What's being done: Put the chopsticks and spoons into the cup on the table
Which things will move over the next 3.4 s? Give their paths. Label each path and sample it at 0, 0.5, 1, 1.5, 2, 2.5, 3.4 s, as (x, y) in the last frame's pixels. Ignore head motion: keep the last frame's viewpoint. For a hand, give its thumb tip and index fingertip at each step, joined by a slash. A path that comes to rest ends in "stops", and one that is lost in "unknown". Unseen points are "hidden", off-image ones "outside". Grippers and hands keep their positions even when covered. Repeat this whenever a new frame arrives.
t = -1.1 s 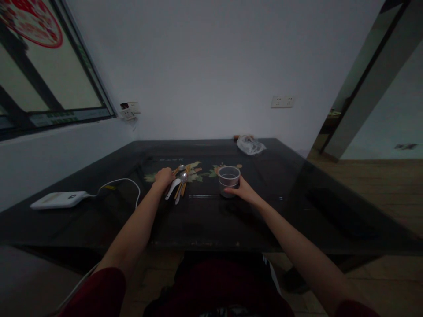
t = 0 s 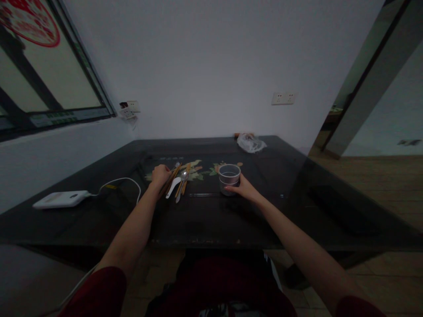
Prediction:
clear plastic cup: (229, 180) (229, 180) (229, 180) (229, 180) (229, 180) (228, 179) (166, 162)
left hand: (172, 172)/(170, 173) (176, 173)/(173, 173) (175, 175)/(173, 174) (177, 176)/(172, 175) (177, 172)/(173, 170) (224, 193)/(224, 175) (173, 166)/(162, 159)

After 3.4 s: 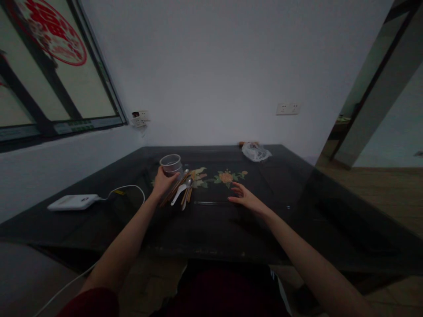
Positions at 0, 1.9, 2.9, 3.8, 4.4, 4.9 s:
clear plastic cup: (172, 169) (162, 176) stops
left hand: (178, 173)/(169, 165) (168, 181)/(153, 171) (208, 177)/(207, 180) (230, 204)/(227, 206) stops
right hand: (228, 199)/(231, 183) (231, 208)/(228, 199) (234, 198)/(231, 193) (234, 200)/(234, 200) stops

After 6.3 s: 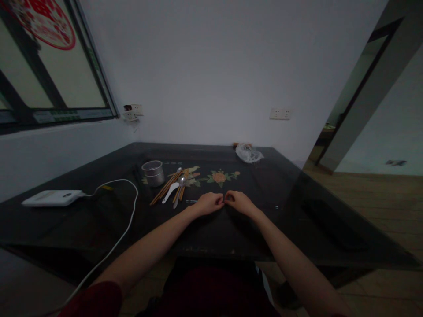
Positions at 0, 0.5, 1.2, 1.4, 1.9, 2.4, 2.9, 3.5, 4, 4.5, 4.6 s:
left hand: (222, 204)/(219, 206) (222, 204)/(219, 206) (222, 204)/(219, 206) (222, 205)/(219, 206) (222, 205)/(219, 206) (222, 205)/(219, 206) (222, 205)/(219, 206) (220, 200)/(218, 200) (176, 172)/(180, 172) (180, 180)/(178, 177) (179, 182)/(178, 179)
right hand: (226, 202)/(225, 200) (225, 202)/(225, 200) (225, 202)/(225, 200) (225, 202)/(225, 200) (225, 202)/(225, 200) (225, 202)/(225, 200) (225, 202)/(225, 200) (226, 202)/(225, 201) (214, 190)/(212, 187) (184, 188)/(183, 182) (178, 192)/(178, 183)

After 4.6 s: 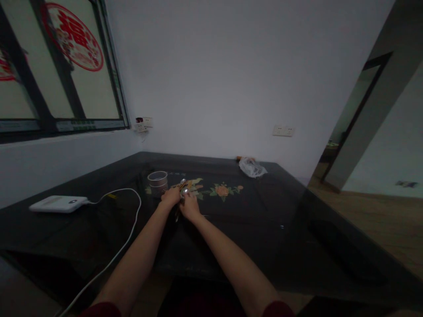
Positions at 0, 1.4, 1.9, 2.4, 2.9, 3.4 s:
bunch of chopsticks and spoons: (182, 195) (211, 202) (227, 207) (237, 208) (246, 210) (246, 211)
left hand: (183, 194)/(181, 190) (209, 201)/(211, 201) (224, 211)/(228, 207) (233, 212)/(237, 208) (242, 212)/(245, 207) (242, 212)/(243, 207)
right hand: (181, 204)/(182, 195) (210, 210)/(212, 199) (229, 217)/(230, 204) (238, 219)/(238, 206) (246, 215)/(246, 208) (250, 207)/(250, 204)

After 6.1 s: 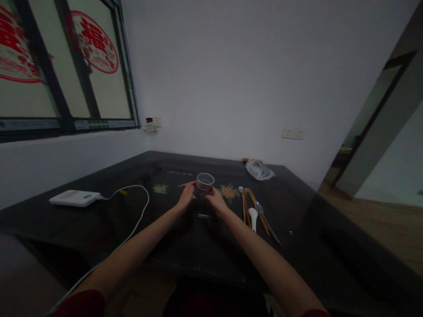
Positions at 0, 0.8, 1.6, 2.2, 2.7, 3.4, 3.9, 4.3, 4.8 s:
clear plastic cup: (205, 187) (231, 201) stops
left hand: (194, 186)/(199, 183) (221, 204)/(225, 194) (223, 205)/(225, 197) (224, 205)/(225, 196) (219, 199)/(221, 190) (245, 235)/(246, 239) (247, 240)/(245, 246) stops
right hand: (208, 198)/(207, 187) (241, 206)/(236, 198) (245, 206)/(238, 201) (245, 206)/(240, 203) (246, 205)/(241, 203) (244, 210)/(246, 205) stops

